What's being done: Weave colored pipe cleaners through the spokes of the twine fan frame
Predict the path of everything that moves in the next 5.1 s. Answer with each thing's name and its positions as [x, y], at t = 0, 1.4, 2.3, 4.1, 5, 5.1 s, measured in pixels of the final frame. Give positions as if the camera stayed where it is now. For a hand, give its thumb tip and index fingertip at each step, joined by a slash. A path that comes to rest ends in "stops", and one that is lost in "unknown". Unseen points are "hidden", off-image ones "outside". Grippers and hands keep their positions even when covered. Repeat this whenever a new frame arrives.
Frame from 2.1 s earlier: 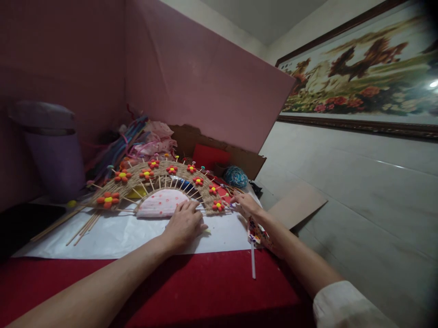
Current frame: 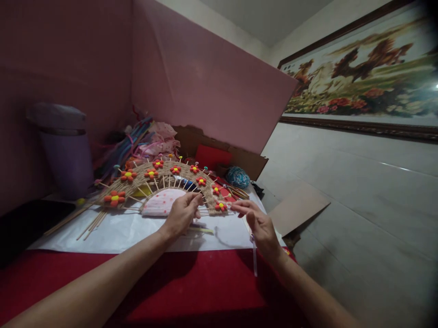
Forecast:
pale pink pipe cleaner: [218, 202] [201, 209] [196, 208] [194, 208] [206, 202] [206, 200]
left hand: [202, 196]/[204, 201] [201, 205]/[203, 209] [193, 204]/[195, 206] [189, 203]/[191, 206] [199, 198]/[203, 204] [199, 198]/[204, 203]
right hand: [247, 212]/[231, 208] [200, 214]/[195, 221] [237, 203]/[236, 198] unknown

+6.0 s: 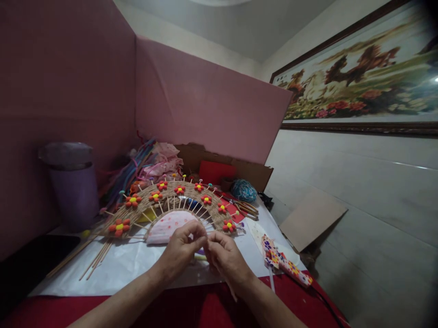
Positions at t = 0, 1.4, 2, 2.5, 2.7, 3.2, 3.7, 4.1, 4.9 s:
left hand: [209, 236]/[204, 243] [208, 238]/[202, 243] [208, 240]/[202, 248] [202, 251]/[202, 254] [201, 248]/[202, 253] [206, 240]/[205, 254] [203, 245]/[205, 254] [204, 240]/[205, 254] [196, 249]/[199, 256]

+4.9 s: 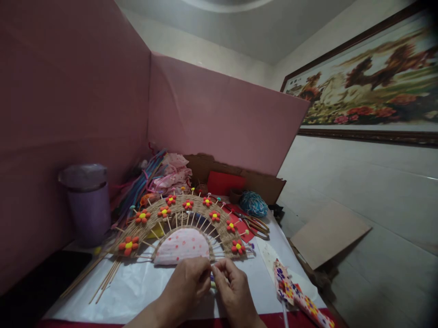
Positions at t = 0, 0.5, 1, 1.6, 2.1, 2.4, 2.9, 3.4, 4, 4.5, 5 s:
left hand: [204, 275]/[207, 284] [203, 275]/[207, 283] [218, 267]/[211, 273] [216, 263]/[210, 272] [217, 261]/[213, 272] [215, 261]/[211, 270] [219, 266]/[212, 274] [215, 263]/[212, 271] [214, 265]/[213, 277] [213, 260]/[210, 272] [215, 260]/[217, 266]
right hand: [214, 268]/[213, 277] [214, 276]/[211, 284] [218, 268]/[216, 278] [217, 268]/[217, 277] [219, 267]/[217, 275] [217, 269]/[214, 277] [219, 269]/[214, 275] [215, 277]/[208, 279] [221, 270]/[214, 269] [218, 274]/[211, 278] [217, 270]/[212, 276]

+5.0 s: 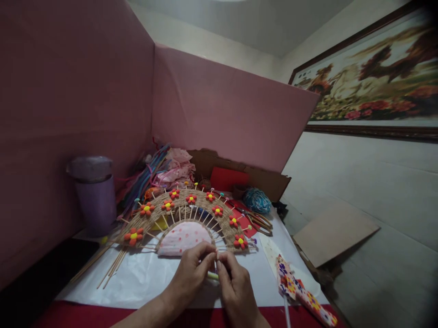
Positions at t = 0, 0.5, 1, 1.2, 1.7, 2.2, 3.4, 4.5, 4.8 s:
left hand: [217, 252]/[219, 259] [219, 252]/[220, 254] [216, 256]/[216, 261] [214, 255]/[215, 261] [213, 262]/[211, 269] [214, 262]/[213, 273] [219, 254]/[215, 262] [220, 260]/[215, 260] [220, 263]/[213, 262]

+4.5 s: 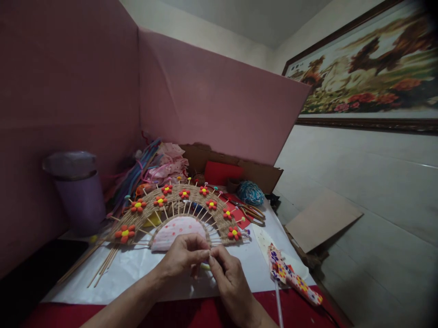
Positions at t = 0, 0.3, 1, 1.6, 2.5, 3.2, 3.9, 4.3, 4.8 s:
pale pink pipe cleaner: [209, 253] [210, 255] [210, 254] [209, 253] [209, 251] [211, 263] [211, 255] stops
left hand: [212, 252]/[207, 253] [212, 256]/[206, 254] [213, 252]/[207, 253] [213, 252]/[206, 255] [211, 250]/[205, 254] [215, 264]/[207, 266] [208, 255]/[209, 262] [212, 254]/[215, 255] [213, 252]/[211, 260]
right hand: [210, 257]/[206, 266] [209, 257]/[207, 268] [211, 258]/[206, 265] [212, 256]/[208, 266] [212, 253]/[210, 263] [213, 256]/[211, 266] [210, 253]/[218, 264] [211, 257]/[216, 266] [210, 259]/[214, 270]

